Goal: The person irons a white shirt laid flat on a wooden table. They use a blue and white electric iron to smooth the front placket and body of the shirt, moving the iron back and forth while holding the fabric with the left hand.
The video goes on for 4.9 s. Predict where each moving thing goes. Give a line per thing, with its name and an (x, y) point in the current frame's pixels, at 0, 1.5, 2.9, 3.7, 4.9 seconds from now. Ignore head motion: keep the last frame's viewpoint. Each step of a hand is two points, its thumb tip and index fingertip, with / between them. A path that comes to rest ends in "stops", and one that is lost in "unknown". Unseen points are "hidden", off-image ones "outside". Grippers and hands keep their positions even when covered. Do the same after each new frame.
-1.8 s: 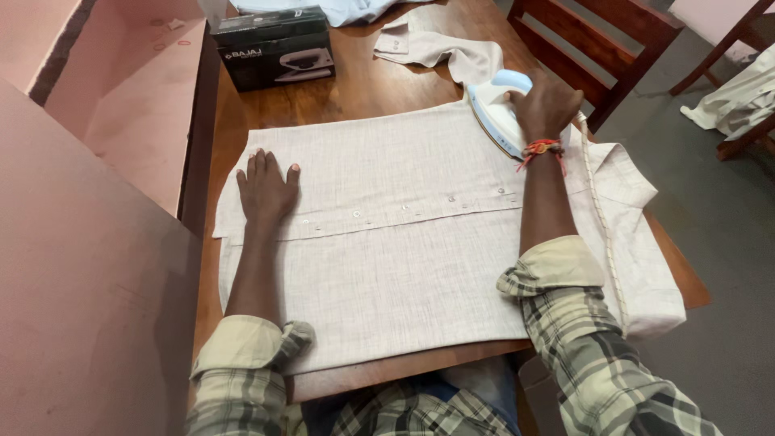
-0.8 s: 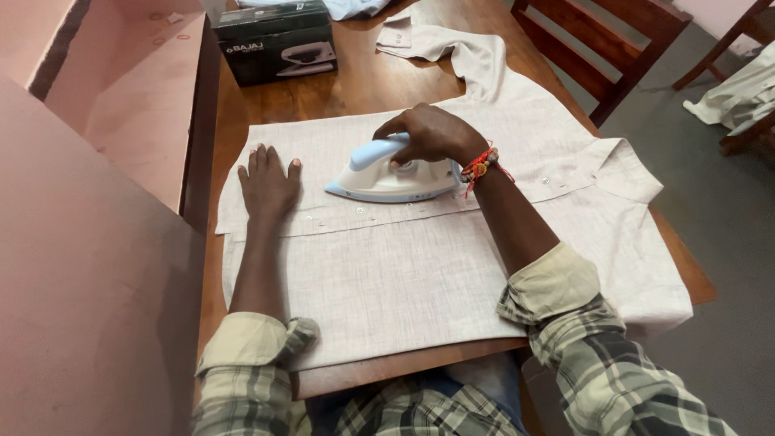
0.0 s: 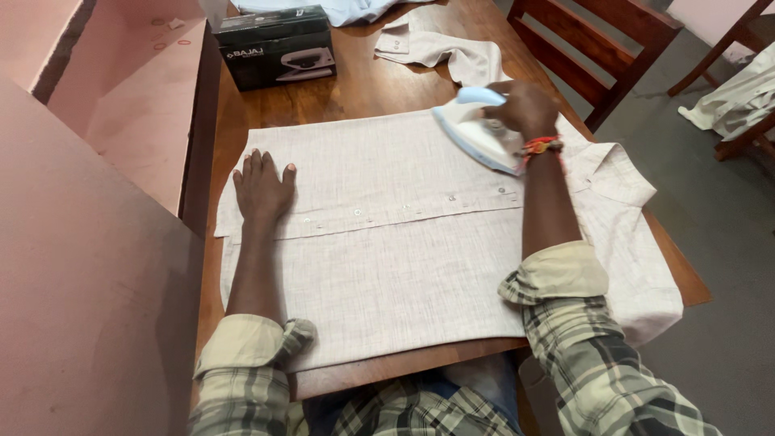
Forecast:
blue and white electric iron: (480, 130) (420, 145) (386, 159) (332, 190) (409, 139)
left hand: (291, 167)/(262, 152) (291, 165)/(271, 149) (283, 159)/(265, 149) (242, 137)/(253, 144) (269, 169)/(253, 152)
right hand: (482, 117)/(486, 95) (415, 131)/(415, 106) (381, 146)/(382, 115) (326, 180)/(317, 155) (397, 106)/(421, 107)

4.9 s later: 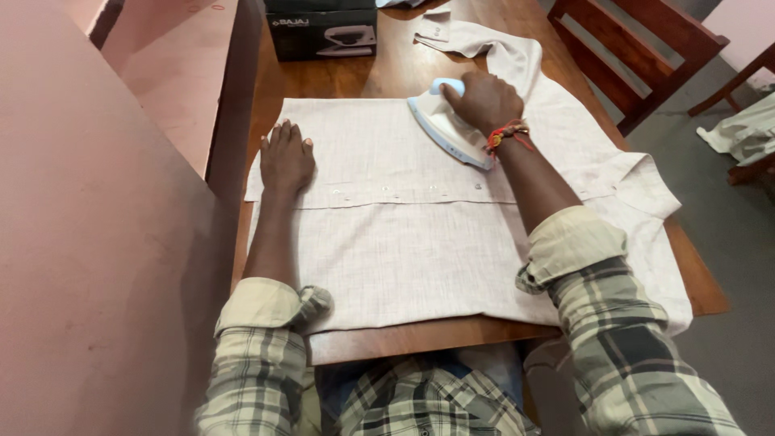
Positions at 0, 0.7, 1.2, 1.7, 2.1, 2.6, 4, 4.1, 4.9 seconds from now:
blue and white electric iron: (449, 124) (516, 122) (540, 119) (541, 112) (544, 107) (551, 96) (412, 153) (414, 148) (450, 143)
left hand: (308, 141)/(293, 124) (308, 142)/(294, 125) (309, 142)/(295, 126) (308, 141)/(295, 124) (310, 141)/(294, 124) (309, 139)/(293, 122) (339, 144)/(326, 128) stops
right hand: (443, 89)/(465, 93) (517, 85)/(542, 90) (546, 82)/(572, 92) (548, 74)/(574, 85) (549, 69)/(576, 80) (555, 60)/(584, 76) (395, 128)/(416, 122) (397, 123)/(418, 118) (438, 114)/(461, 111)

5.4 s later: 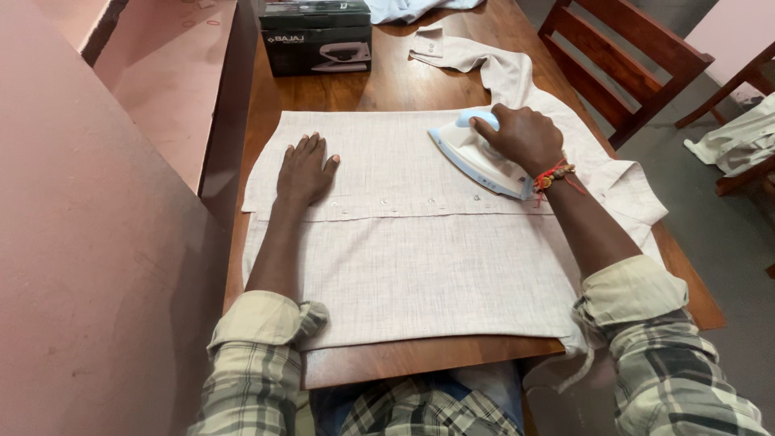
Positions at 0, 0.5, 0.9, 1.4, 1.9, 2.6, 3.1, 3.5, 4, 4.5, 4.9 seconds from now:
blue and white electric iron: (480, 154) (515, 152) (547, 148) (552, 137) (551, 132) (466, 211) (388, 237) (379, 229) (390, 246) (410, 271) (433, 244)
left hand: (336, 157)/(321, 139) (335, 157)/(320, 139) (335, 157)/(321, 138) (335, 155)/(320, 137) (334, 153)/(320, 134) (325, 142)/(321, 128) (327, 183)/(318, 164) stops
right hand: (472, 124)/(495, 124) (513, 120)/(536, 124) (550, 115)/(572, 116) (556, 103)/(582, 119) (554, 98)/(582, 115) (468, 171)/(466, 147) (388, 207)/(377, 182) (376, 207)/(371, 175) (387, 221)/(368, 196) (411, 249)/(390, 223) (437, 221)/(423, 194)

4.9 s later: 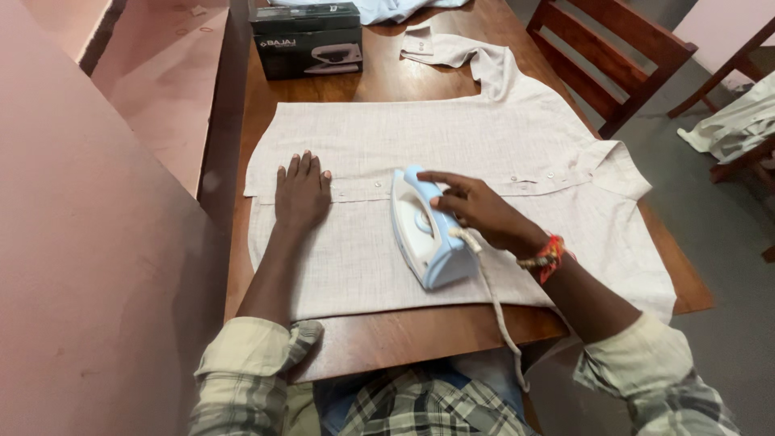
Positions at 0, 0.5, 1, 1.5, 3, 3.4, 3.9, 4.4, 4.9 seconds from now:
blue and white electric iron: (429, 228) (464, 254) (473, 226) (523, 245) (564, 262) (443, 230) (376, 188) (415, 154) (505, 149)
left hand: (326, 173)/(314, 158) (327, 175)/(314, 158) (326, 176)/(314, 159) (328, 177)/(316, 160) (328, 177)/(317, 159) (327, 178)/(315, 161) (327, 181)/(314, 164) (323, 181)/(312, 163) (368, 173)/(381, 166)
right hand: (431, 204)/(418, 179) (473, 231)/(452, 205) (483, 202)/(470, 177) (544, 224)/(526, 200) (586, 240)/(569, 217) (456, 204)/(444, 180) (372, 158)/(367, 134) (420, 125)/(416, 114) (519, 119)/(517, 109)

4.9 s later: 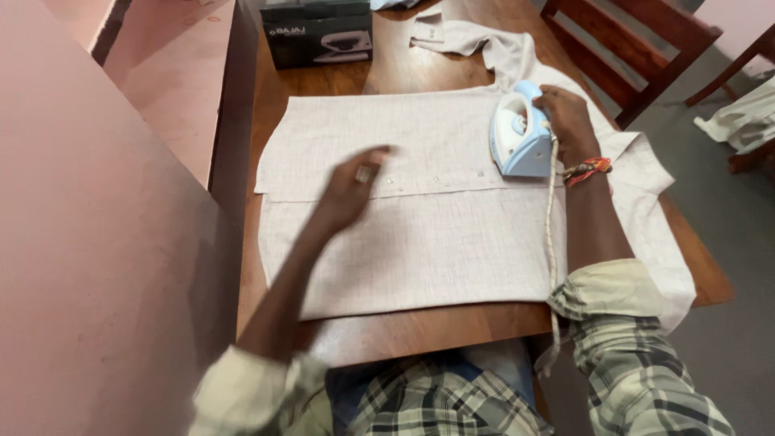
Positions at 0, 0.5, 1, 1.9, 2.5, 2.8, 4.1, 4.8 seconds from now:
blue and white electric iron: (521, 132) (480, 125) (403, 125) (442, 133) (417, 130) (489, 122) (406, 117) (406, 124)
left hand: (381, 159)/(393, 151) (499, 355)/(536, 311) (531, 411)/(532, 353) (340, 141)/(330, 131) (338, 149)/(324, 131) (336, 151)/(323, 132) (326, 139)/(319, 119) (324, 146)/(311, 128)
right hand: (537, 100)/(535, 90) (492, 94)/(489, 81) (411, 89)/(405, 75) (450, 103)/(442, 91) (422, 105)/(416, 89) (506, 98)/(500, 83) (417, 84)/(410, 70) (410, 92)/(401, 83)

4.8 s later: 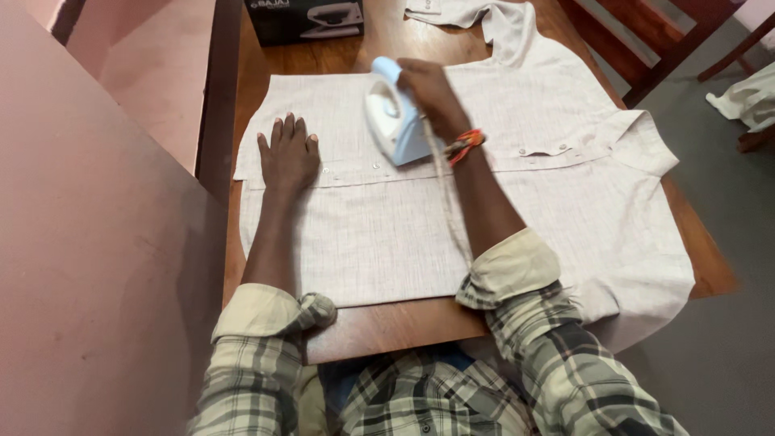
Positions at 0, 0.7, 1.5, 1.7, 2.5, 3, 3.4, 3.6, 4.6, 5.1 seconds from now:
blue and white electric iron: (396, 113) (525, 103) (359, 120) (374, 115) (499, 106) (482, 98) (384, 124) (390, 122) (511, 108) (435, 149)
right hand: (399, 79)/(391, 69) (548, 66)/(540, 63) (364, 91)/(351, 79) (379, 89)/(368, 76) (518, 75)/(513, 62) (492, 65)/(489, 49) (387, 100)/(381, 81) (390, 99)/(385, 81) (524, 80)/(523, 62) (440, 145)/(414, 98)

